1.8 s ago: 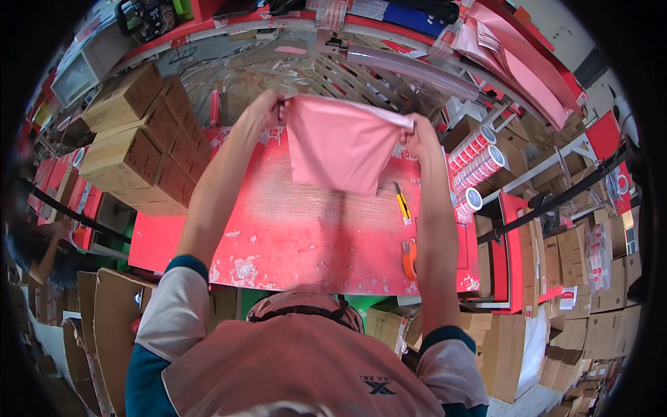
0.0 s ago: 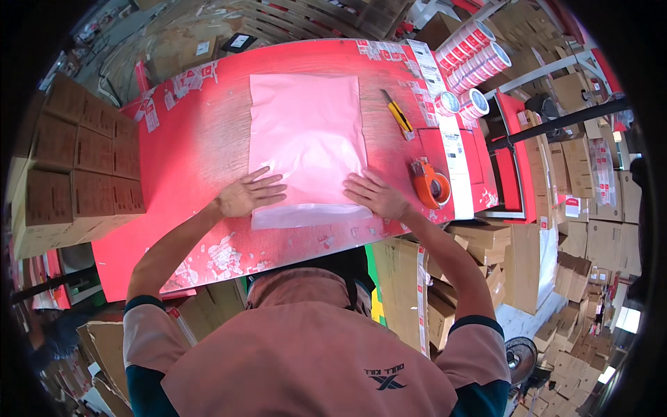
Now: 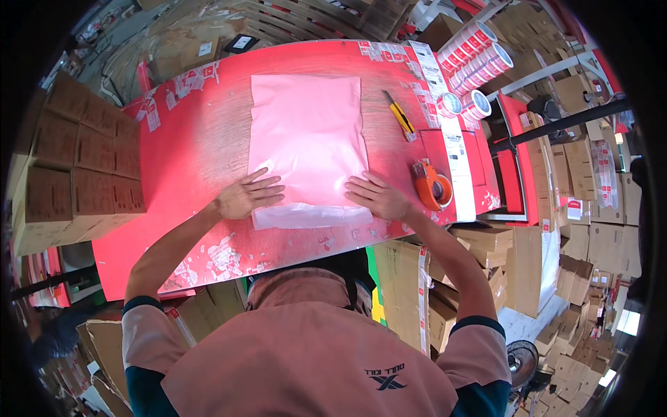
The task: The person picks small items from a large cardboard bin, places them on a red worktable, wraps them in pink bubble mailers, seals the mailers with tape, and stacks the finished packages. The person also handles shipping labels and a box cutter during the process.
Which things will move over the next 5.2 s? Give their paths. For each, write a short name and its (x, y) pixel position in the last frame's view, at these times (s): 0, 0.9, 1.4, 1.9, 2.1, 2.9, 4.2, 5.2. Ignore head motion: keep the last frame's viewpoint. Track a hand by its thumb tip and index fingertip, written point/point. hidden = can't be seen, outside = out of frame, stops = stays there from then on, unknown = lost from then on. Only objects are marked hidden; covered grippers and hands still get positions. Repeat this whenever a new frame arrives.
pink mailer bag: (308, 149) (299, 129) (304, 133) (304, 133) (304, 133) (304, 133) hidden hidden
white shipping label: (455, 146) (455, 146) (454, 154) (453, 169) (456, 166) (477, 82) hidden hidden
left hand: (262, 203)/(285, 191) (276, 173)/(265, 148) (460, 206)/(449, 200) (447, 199)/(438, 196) (454, 200)/(453, 195) (454, 213)/(449, 208) (217, 145)/(192, 146) (298, 258)/(292, 245)
right hand: (366, 203)/(348, 191) (306, 167)/(311, 137) (459, 215)/(464, 210) (462, 221)/(466, 215) (465, 195)/(467, 190) (507, 71)/(508, 75) (449, 173)/(455, 162) (454, 215)/(456, 205)

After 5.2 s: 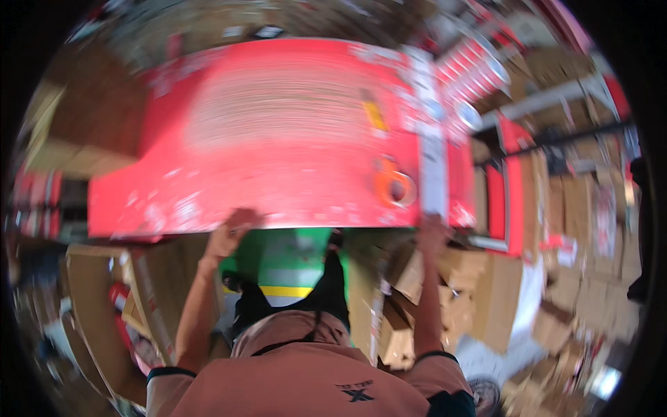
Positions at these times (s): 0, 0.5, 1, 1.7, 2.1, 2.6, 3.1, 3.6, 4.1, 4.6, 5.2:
red product box with white label: hidden (122, 301) (122, 301) (126, 295) (114, 316) (87, 258) (229, 133) (289, 118) stops
white blister pack: hidden hidden hidden hidden hidden (214, 165) (298, 146) (347, 152) (338, 117) (344, 114) (344, 114)
red and white blister pack: hidden (150, 252) (150, 252) (144, 258) (134, 255) (208, 202) (316, 190) (328, 175) stops
red and white blister pack: hidden hidden hidden hidden hidden (155, 158) (297, 162) (321, 144) stops
left hand: (248, 228)/(248, 216) (140, 335)/(135, 336) (139, 303)/(124, 305) (151, 301)/(131, 307) (139, 326)/(120, 329) (110, 275)/(90, 263) (247, 166)/(213, 141) (345, 68)/(350, 46) unknown
right hand: (421, 227)/(425, 218) (170, 289)/(164, 285) (143, 349)/(144, 343) (155, 268)/(147, 254) (141, 252)/(137, 247) (180, 158)/(186, 152) (296, 175)/(305, 155) (358, 125)/(359, 123) (337, 120)/(354, 108) unknown

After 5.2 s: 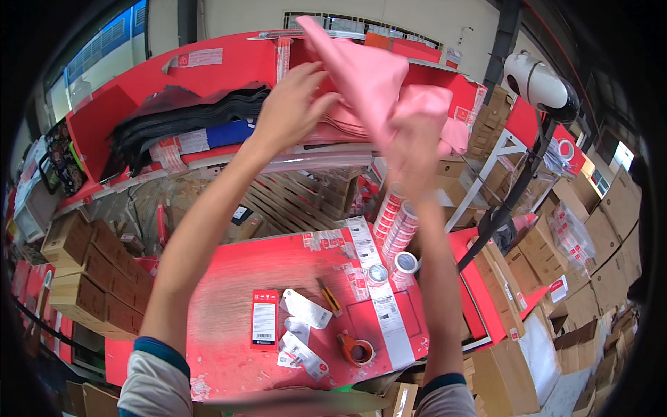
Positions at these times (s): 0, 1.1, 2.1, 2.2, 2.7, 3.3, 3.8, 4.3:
pink mailer bag: (375, 89) (219, 339) (216, 345) (213, 344) (208, 340) (216, 331) (216, 330) (211, 328)
red product box with white label: (265, 318) (265, 318) (234, 367) (232, 367) (208, 370) (206, 357) stops
red and white blister pack: (305, 355) (305, 355) (305, 355) (305, 355) (305, 355) (293, 348) (242, 365) (237, 357)
left hand: (341, 90)/(335, 67) (227, 372)/(223, 354) (227, 368)/(226, 363) (228, 367)/(226, 363) (225, 355)/(223, 351) (223, 359)/(220, 344) (228, 367)/(224, 349) (218, 362)/(214, 344)
right hand: (389, 142)/(390, 137) (267, 369)/(260, 365) (262, 398)/(262, 378) (260, 399)/(261, 379) (248, 397)/(237, 380) (303, 362)/(310, 350) (248, 379)/(256, 373) (238, 356)/(243, 348)

